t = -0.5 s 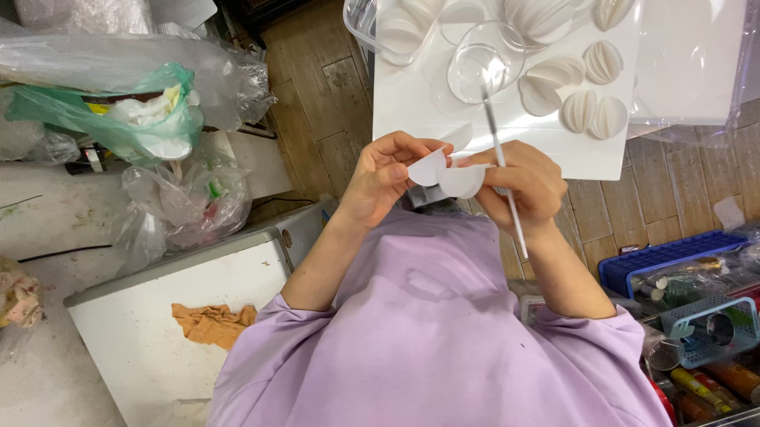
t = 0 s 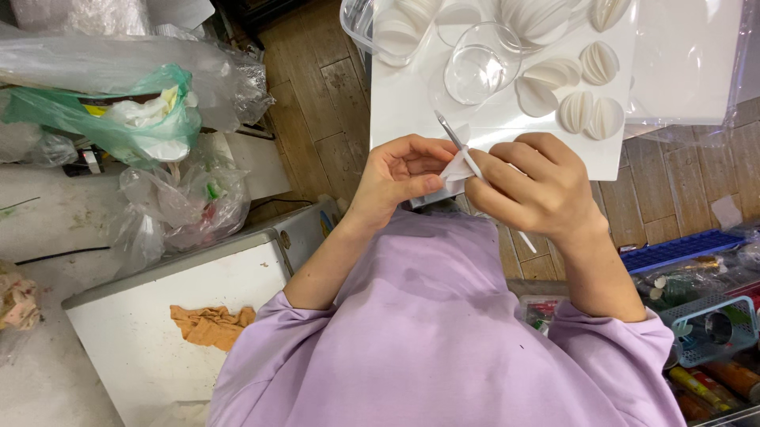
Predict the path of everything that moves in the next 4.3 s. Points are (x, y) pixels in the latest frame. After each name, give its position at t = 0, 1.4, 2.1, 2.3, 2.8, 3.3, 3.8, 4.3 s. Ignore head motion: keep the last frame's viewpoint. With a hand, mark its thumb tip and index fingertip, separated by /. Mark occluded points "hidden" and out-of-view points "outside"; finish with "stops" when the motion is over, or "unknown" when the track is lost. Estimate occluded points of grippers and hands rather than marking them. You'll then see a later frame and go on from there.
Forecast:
thin white paintbrush: (484, 180) (500, 218) (536, 195) (511, 181) (532, 174) (496, 198) (494, 194) (490, 191)
folded white paper stack: (457, 171) (451, 197) (456, 194) (455, 196) (459, 190) (455, 183) (456, 178) (453, 177)
left hand: (438, 182)/(443, 157) (424, 203)/(447, 176) (438, 203)/(456, 174) (442, 206)/(458, 174) (439, 200)/(454, 168) (433, 193)/(458, 165) (436, 186)/(455, 167) (430, 183)/(452, 163)
right hand: (473, 173)/(487, 182) (444, 222)/(470, 216) (460, 212)/(490, 190) (456, 192)/(475, 181) (467, 196)/(495, 178) (447, 192)/(462, 189) (443, 190)/(459, 184) (436, 192)/(455, 183)

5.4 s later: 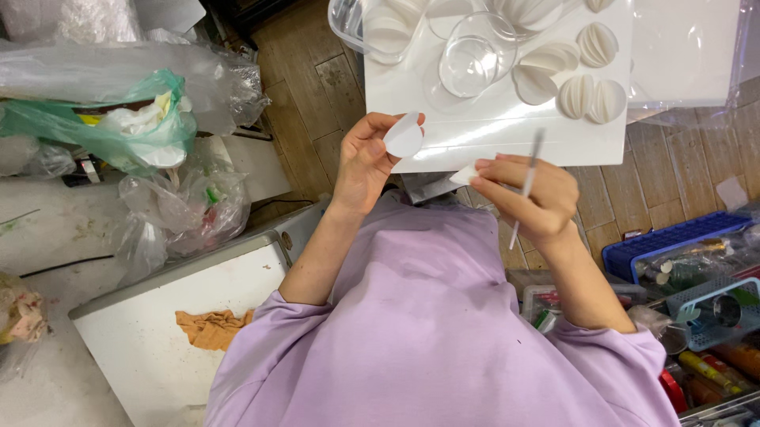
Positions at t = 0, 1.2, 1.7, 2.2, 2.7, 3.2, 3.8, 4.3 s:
thin white paintbrush: (526, 190) (518, 177) (524, 195) (526, 199) (525, 180) (515, 188) (538, 64) (543, 193)
folded white paper stack: (464, 176) (456, 182) (453, 176) (448, 194) (457, 169) (447, 168) (402, 146) (421, 158)
folded white paper circle: (404, 136) (449, 181) (450, 176) (447, 194) (457, 169) (448, 168) (402, 145) (421, 158)
left hand: (382, 142)/(402, 125) (443, 209)/(438, 171) (434, 175)/(429, 149) (440, 201)/(444, 167) (445, 171)/(438, 160) (431, 165)/(438, 147) (393, 137)/(405, 126) (409, 146)/(424, 136)
right hand: (479, 177)/(475, 175) (465, 180)/(480, 170) (453, 190)/(474, 190) (457, 198)/(473, 195) (469, 169)/(485, 159) (501, 143)/(494, 103) (493, 65)/(509, 64) (491, 178)/(504, 173)

